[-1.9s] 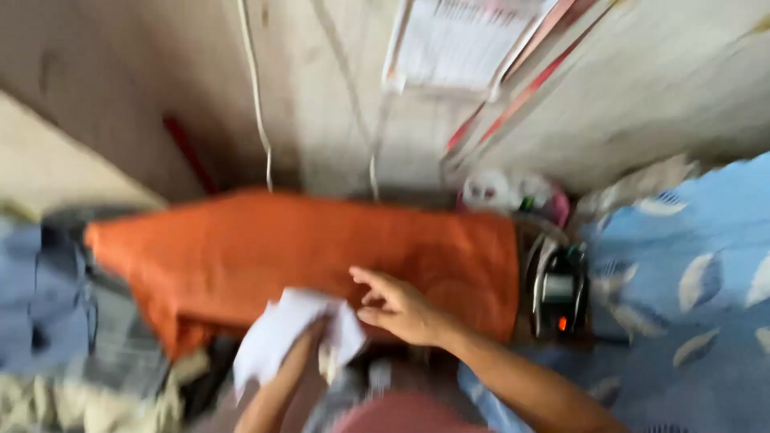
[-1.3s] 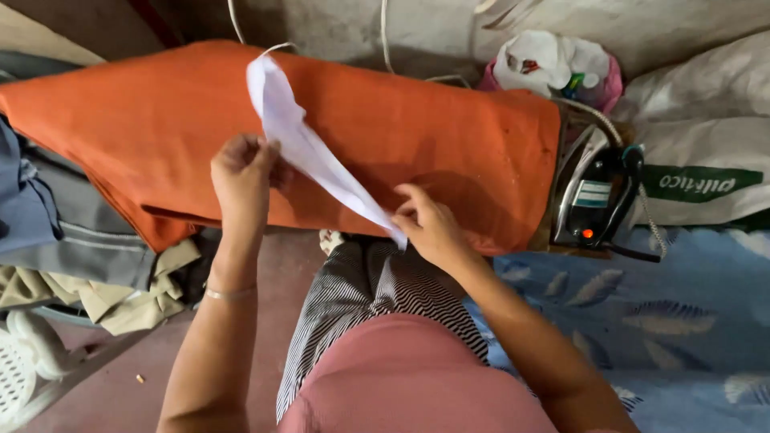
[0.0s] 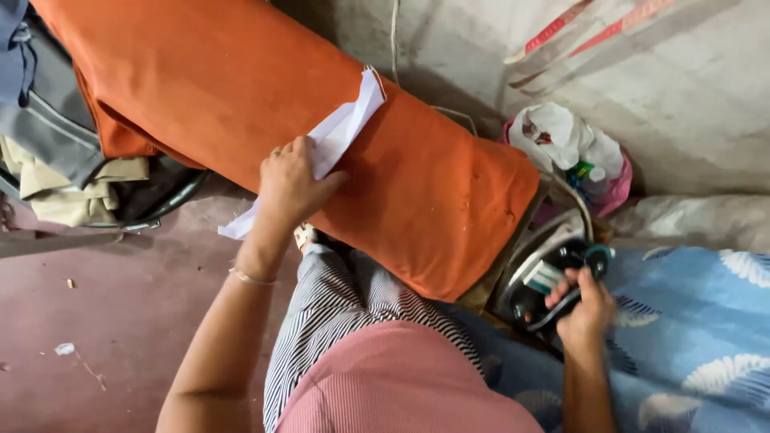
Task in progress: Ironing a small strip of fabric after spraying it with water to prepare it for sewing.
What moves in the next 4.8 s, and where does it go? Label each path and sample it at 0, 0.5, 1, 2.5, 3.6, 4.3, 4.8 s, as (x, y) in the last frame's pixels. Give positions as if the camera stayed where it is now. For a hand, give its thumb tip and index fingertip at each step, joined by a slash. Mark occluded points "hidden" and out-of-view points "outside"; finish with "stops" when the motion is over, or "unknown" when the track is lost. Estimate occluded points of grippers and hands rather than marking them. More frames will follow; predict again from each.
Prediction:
white fabric strip: (318, 152) (312, 156) (343, 150) (343, 144) (344, 147) (341, 137) (336, 148)
black and chrome iron with teal dial: (547, 279) (507, 267) (414, 154) (377, 123) (374, 140) (399, 143) (371, 136)
left hand: (332, 177)/(311, 158) (340, 133)/(337, 132) (354, 136)/(349, 130) (329, 130)/(331, 135) (332, 130)/(332, 133) (323, 117)/(322, 127) (317, 135)/(311, 141)
right hand: (585, 270)/(569, 274) (529, 278)/(540, 309) (415, 157)/(437, 184) (379, 122)/(402, 150) (371, 143)/(397, 169) (412, 139)/(425, 178) (378, 135)/(398, 166)

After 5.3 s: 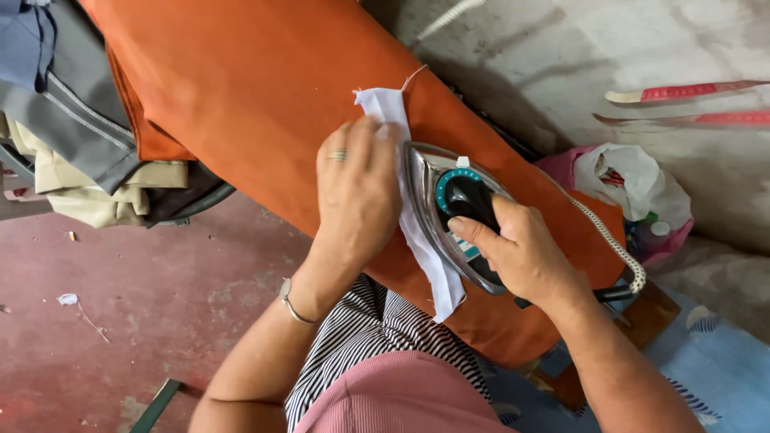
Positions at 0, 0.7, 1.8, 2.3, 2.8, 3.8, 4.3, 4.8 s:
white fabric strip: (407, 202) (413, 195) (422, 181) (411, 180) (416, 184) (414, 184) (421, 185) (413, 185)
black and chrome iron with teal dial: (463, 219) (532, 257) (544, 312) (531, 314) (525, 313) (516, 309) stops
left hand: (385, 156)/(389, 135) (403, 188)/(415, 145) (481, 282)/(476, 270) (472, 285)/(463, 277) (467, 269)/(476, 250) (451, 272)/(448, 268) (471, 263)/(476, 242) (447, 266)/(457, 241)
right hand: (456, 216)/(486, 247) (538, 264)/(559, 291) (549, 327)/(565, 354) (523, 331)/(536, 341) (511, 333)/(522, 329) (499, 330)/(517, 334) (495, 336)/(511, 332) (499, 329)/(513, 328)

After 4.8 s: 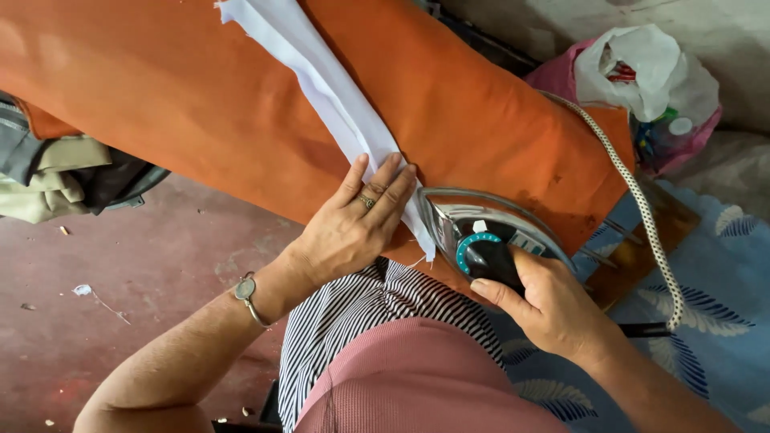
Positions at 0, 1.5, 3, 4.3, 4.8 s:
white fabric strip: (345, 118) (349, 113) (351, 102) (350, 116) (344, 111)
black and chrome iron with teal dial: (493, 249) (485, 231) (468, 189) (448, 163) (451, 157)
left hand: (402, 212)/(412, 180) (387, 171)/(393, 162) (361, 128)/(372, 116) (342, 118)/(357, 107) (329, 95)/(334, 97)
right hand: (473, 275)/(492, 272) (467, 268)/(476, 249) (455, 222)/(468, 196) (432, 201)/(455, 178) (445, 199)/(465, 192)

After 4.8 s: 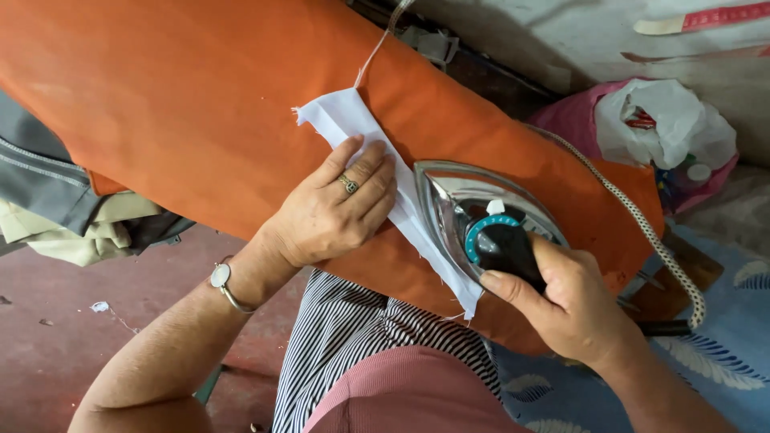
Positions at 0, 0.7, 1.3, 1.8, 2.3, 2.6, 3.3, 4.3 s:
white fabric strip: (399, 198) (399, 203) (398, 198) (385, 196) (381, 191) (381, 193) (378, 203) (393, 205)
black and chrome iron with teal dial: (493, 235) (474, 217) (470, 199) (454, 178) (443, 164) (434, 155) (430, 149) (468, 201)
left hand: (388, 186)/(389, 183) (390, 182)/(388, 179) (375, 164)/(384, 157) (342, 134)/(355, 118) (337, 128)/(348, 125) (340, 133)/(343, 132) (336, 135)/(340, 137) (344, 146)/(360, 128)
right hand: (490, 277)/(505, 265) (467, 251)/(486, 241) (456, 233)/(476, 221) (442, 207)/(460, 186) (431, 196)/(450, 170) (423, 187)/(448, 168) (420, 179)/(450, 173) (459, 224)/(476, 211)

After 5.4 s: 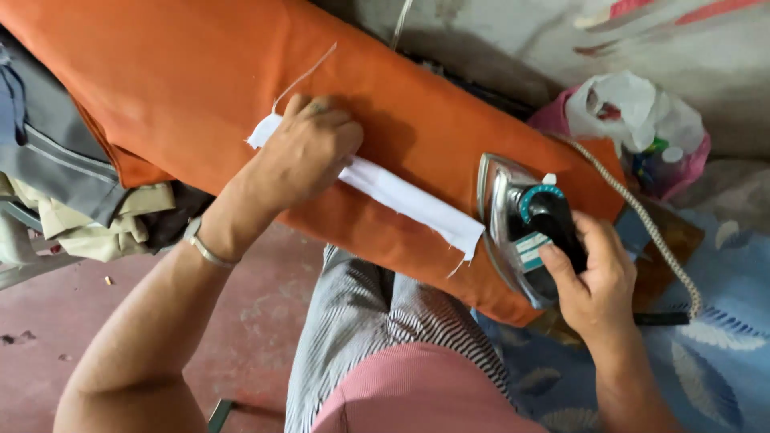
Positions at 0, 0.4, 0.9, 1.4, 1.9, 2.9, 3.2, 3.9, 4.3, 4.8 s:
white fabric strip: (367, 179) (353, 196) (332, 155) (301, 176) (308, 191) (304, 192) (299, 191) (289, 189) (298, 180) (298, 173)
left hand: (344, 144)/(339, 155) (332, 162)/(324, 180) (271, 225)/(271, 229) (342, 206)/(335, 195) (329, 187)/(319, 186) (360, 192)/(351, 200) (368, 209)/(356, 201) (391, 215)/(385, 214) (384, 209)/(384, 213) (382, 234)/(386, 222)
right hand: (549, 248)/(567, 218) (564, 272)/(578, 259) (311, 192)/(314, 202) (358, 221)/(358, 213) (372, 213)/(374, 206) (399, 228)/(402, 224) (401, 227)/(404, 231) (399, 229)/(408, 239) (425, 239)/(432, 236) (407, 254)/(406, 231)

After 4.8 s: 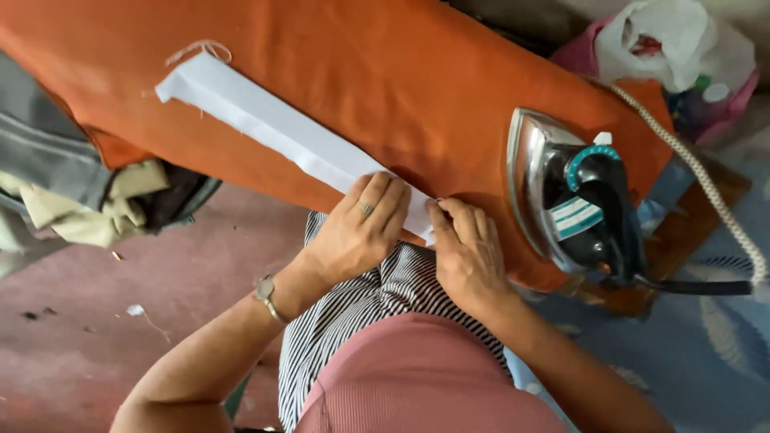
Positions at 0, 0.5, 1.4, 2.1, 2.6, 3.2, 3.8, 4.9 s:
white fabric strip: (304, 141) (312, 145) (302, 139) (302, 133) (303, 124) (292, 135) (330, 143) (333, 137)
black and chrome iron with teal dial: (574, 198) (574, 194) (478, 217) (470, 208) (464, 203) (477, 198) (517, 191) (448, 151)
left hand: (407, 208)/(410, 193) (421, 238)/(415, 191) (366, 140)/(369, 149) (361, 129)/(358, 150) (358, 126)/(354, 145) (323, 126)/(320, 135) (369, 185)/(340, 183) (323, 146)/(320, 161)
right hand: (433, 225)/(431, 200) (601, 209)/(628, 149) (479, 260)/(475, 212) (463, 251)/(459, 202) (455, 245)/(452, 197) (490, 228)/(490, 174) (543, 225)/(555, 170) (479, 182)/(469, 122)

